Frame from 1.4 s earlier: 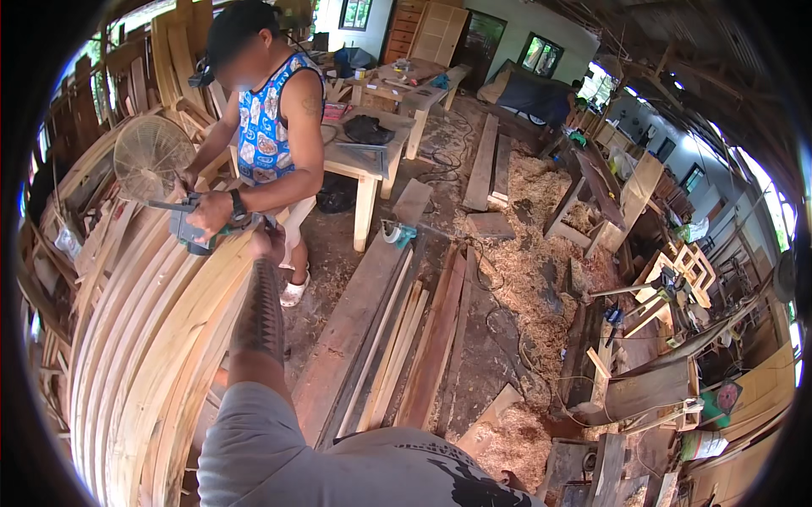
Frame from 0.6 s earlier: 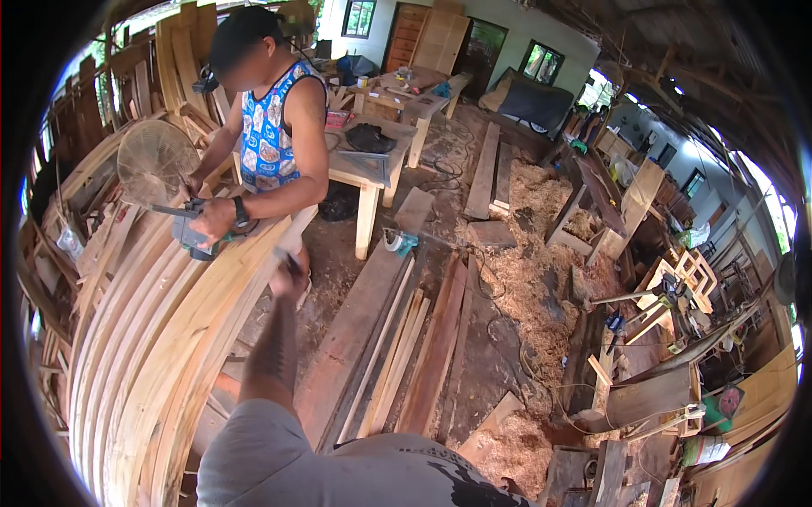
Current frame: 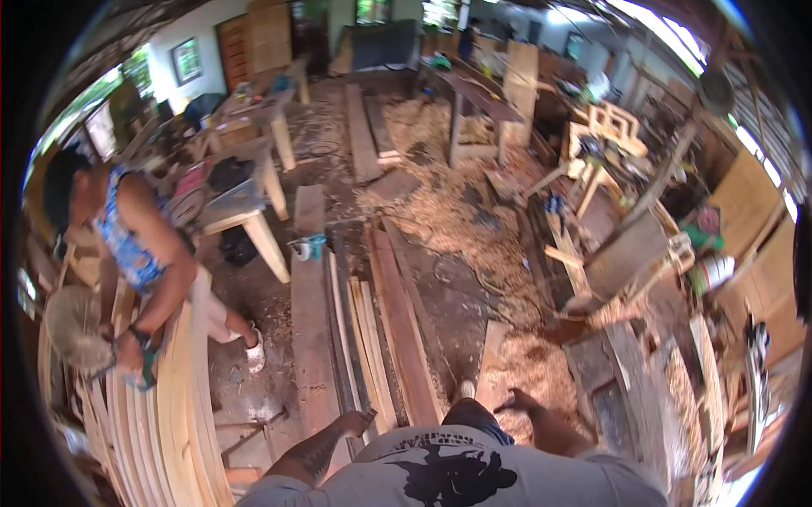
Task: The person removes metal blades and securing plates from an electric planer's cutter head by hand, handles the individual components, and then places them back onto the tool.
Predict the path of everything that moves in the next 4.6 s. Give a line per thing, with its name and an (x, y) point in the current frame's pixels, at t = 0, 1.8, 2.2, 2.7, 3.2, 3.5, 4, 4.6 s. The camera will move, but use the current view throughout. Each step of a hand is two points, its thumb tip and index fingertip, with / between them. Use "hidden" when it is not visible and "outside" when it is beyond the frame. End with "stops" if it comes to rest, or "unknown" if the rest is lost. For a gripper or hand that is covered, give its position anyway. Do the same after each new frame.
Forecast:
dark slotted planer blade: (368, 416) (426, 139) (410, 119) (378, 110) (323, 104) (307, 97) (297, 90) (279, 85)
shiny slotted planer blade: (505, 406) (439, 134) (420, 117) (388, 106) (330, 97) (315, 93) (304, 85) (284, 81)
left hand: (363, 432)/(363, 429) (437, 141)/(438, 142) (421, 120)/(421, 121) (388, 109)/(387, 110) (332, 101)/(331, 102) (315, 93)/(315, 94) (304, 87)/(304, 89) (285, 81)/(284, 84)
right hand: (495, 412)/(507, 391) (439, 150)/(438, 124) (426, 129)/(416, 109) (393, 115)/(382, 99) (337, 101)/(325, 94) (322, 96)/(310, 91) (310, 88)/(299, 84) (290, 81)/(279, 82)

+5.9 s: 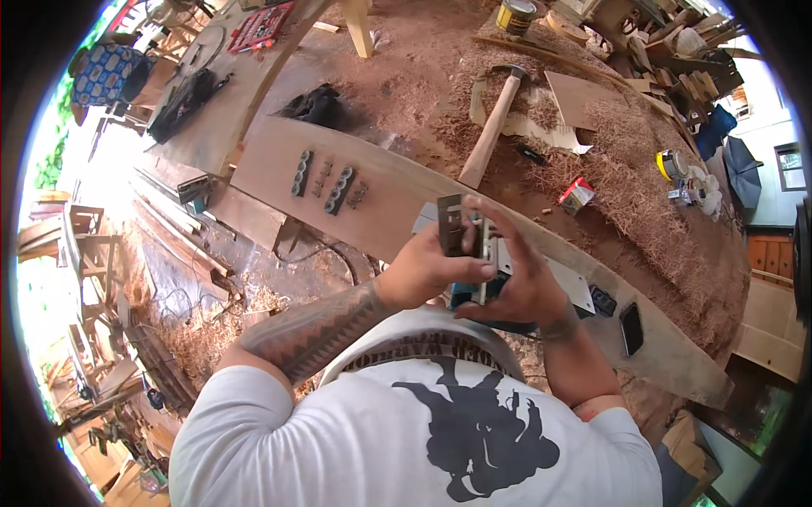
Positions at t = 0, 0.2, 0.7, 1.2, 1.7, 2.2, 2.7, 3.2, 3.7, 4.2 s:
dark slotted planer blade: (450, 227) (446, 233) (459, 218) (408, 194) (414, 203) (413, 195) (416, 202) (412, 206) (410, 205) (443, 206)
shiny slotted planer blade: (483, 260) (481, 259) (495, 242) (553, 240) (544, 237) (551, 233) (544, 228) (544, 234) stops
left hand: (488, 269)/(468, 245) (488, 281)/(465, 248) (500, 264)/(480, 240) (438, 213)/(429, 212) (446, 227)/(429, 224) (438, 214)/(424, 215) (375, 164)/(435, 213) (382, 175)/(431, 215) (383, 174)/(439, 215) (399, 179)/(451, 202)
right hand: (461, 313)/(483, 204) (464, 318)/(481, 208) (478, 306)/(501, 187) (562, 300)/(558, 180) (551, 311)/(554, 186) (564, 309)/(563, 186) (550, 302)/(557, 182) (542, 315)/(556, 179) (564, 318)/(556, 179) (557, 299)/(557, 183)

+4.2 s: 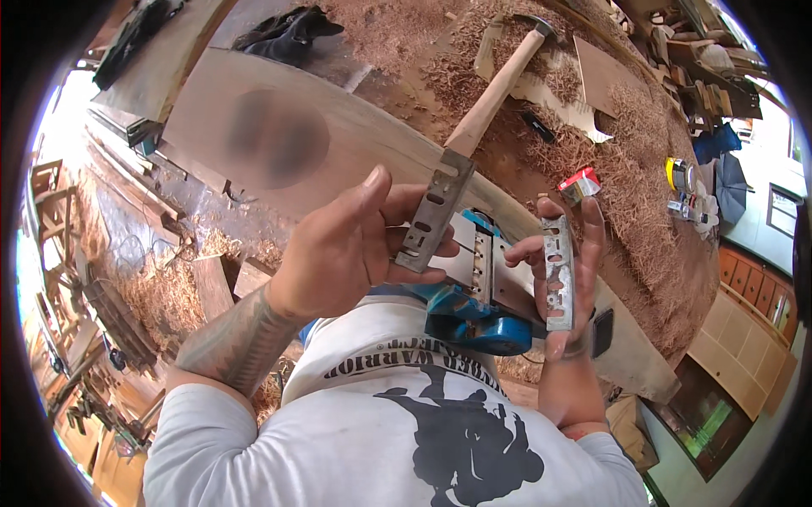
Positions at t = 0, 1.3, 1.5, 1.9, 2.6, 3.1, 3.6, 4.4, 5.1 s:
dark slotted planer blade: (434, 212) (433, 263) (431, 263) (439, 279) (457, 261) (455, 275) (461, 289) (372, 265) (294, 223)
shiny slotted planer blade: (558, 273) (538, 272) (536, 274) (530, 275) (519, 331) (510, 352) (498, 360) (371, 122) (288, 102)
left hand: (372, 168)/(443, 200) (422, 295)/(484, 303) (419, 303)/(488, 318) (431, 312)/(502, 353) (467, 279)/(493, 300) (456, 293)/(495, 317) (462, 299)/(502, 321) (336, 257)/(357, 276) (251, 214)/(270, 225)
right hand: (560, 369)/(585, 196) (537, 359)/(571, 188) (532, 361)/(571, 189) (529, 362)/(565, 189) (492, 380)/(559, 250) (483, 400)/(550, 266) (498, 379)/(527, 286) (410, 133)/(405, 61) (307, 94)/(300, 88)

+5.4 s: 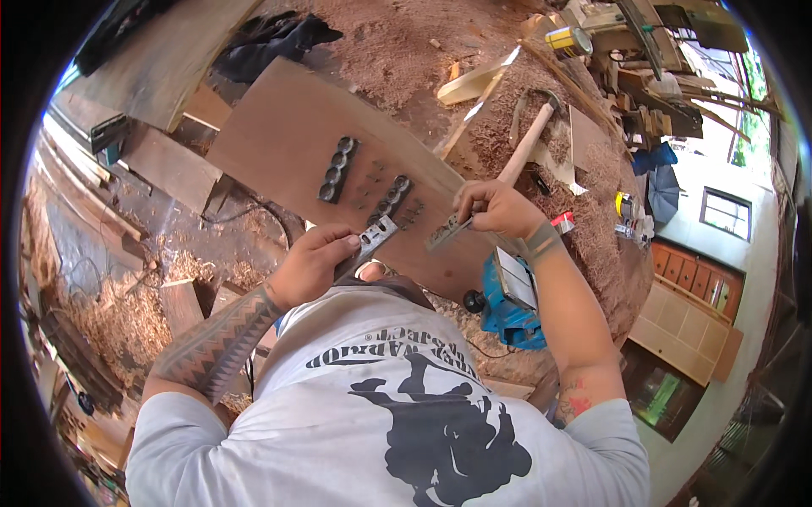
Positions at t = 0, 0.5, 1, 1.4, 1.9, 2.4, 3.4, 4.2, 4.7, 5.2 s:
dark slotted planer blade: (365, 246) (399, 240) (442, 236) (461, 229) (474, 231) stops
shiny slotted planer blade: (450, 229) (452, 228) (491, 226) (554, 260) (560, 261) (565, 269) (570, 270) (593, 296) (569, 318) (553, 318)
blue electric planer: (513, 298) (513, 298) (513, 298) (513, 298) (513, 298) (513, 298) (527, 309) (566, 327) (567, 334) (591, 350)
left hand: (355, 242)/(365, 253) (399, 233)/(407, 242) (465, 227)/(463, 236) (486, 226)/(481, 218) (431, 302)/(437, 301) (433, 316)/(441, 310) (526, 278)/(497, 259) (548, 299)/(541, 267) (531, 309)/(539, 280) (560, 330)/(572, 285)
right hand: (474, 223)/(465, 219) (471, 233)/(464, 209) (507, 229)/(497, 216) (582, 274)/(583, 267) (574, 271)/(574, 270) (566, 301)/(566, 280) (570, 286)/(571, 277) (588, 315)/(596, 306) (559, 339)/(569, 340) (545, 347)/(555, 343)

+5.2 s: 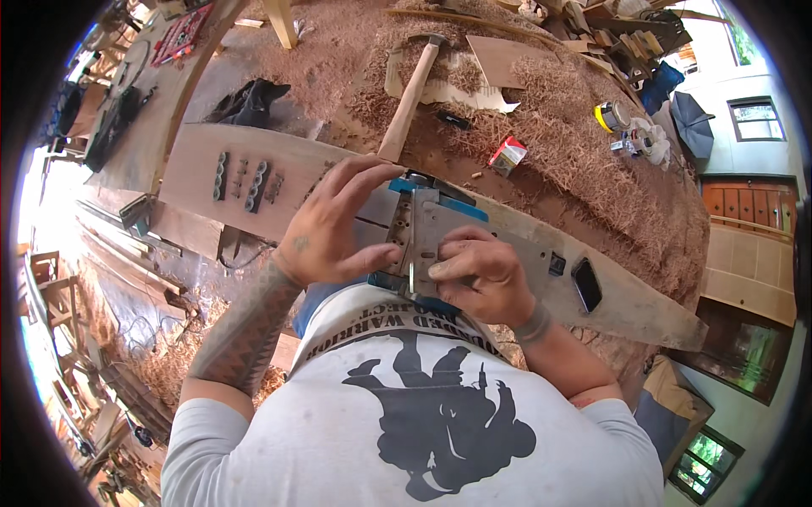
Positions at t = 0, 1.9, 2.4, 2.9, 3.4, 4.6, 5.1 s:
shiny slotted planer blade: (424, 242) (441, 235) (449, 238) (444, 237) (433, 240) (425, 248) (426, 244)
left hand: (402, 247)/(396, 178) (388, 202)/(393, 168) (409, 192)/(391, 184) (417, 194)/(391, 185) (402, 184)/(392, 182) (409, 242)/(432, 208) (407, 231)/(431, 203)
right hand: (441, 293)/(436, 279) (448, 272)/(452, 192) (453, 259)/(449, 209) (449, 257)/(446, 209) (439, 259)/(439, 210) (428, 267)/(426, 221) (430, 262)/(423, 216)

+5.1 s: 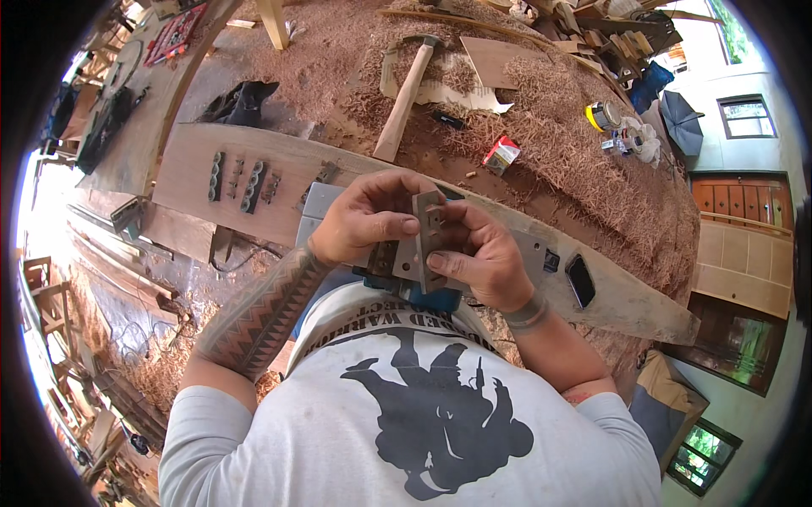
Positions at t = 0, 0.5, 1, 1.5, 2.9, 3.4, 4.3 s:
shiny slotted planer blade: (429, 241) (426, 239) (429, 239) (427, 239) (436, 226) (449, 250) (454, 228)
left hand: (411, 228)/(433, 201) (409, 226)/(430, 198) (414, 255)/(438, 194) (414, 256)/(435, 192) (423, 275)/(448, 184) (430, 248)/(446, 177) (428, 255)/(427, 237)
right hand: (433, 258)/(426, 214) (432, 257)/(424, 212) (434, 256)/(429, 211) (431, 257)/(427, 212) (437, 247)/(435, 200) (473, 250)/(446, 219) (455, 231)/(443, 222)

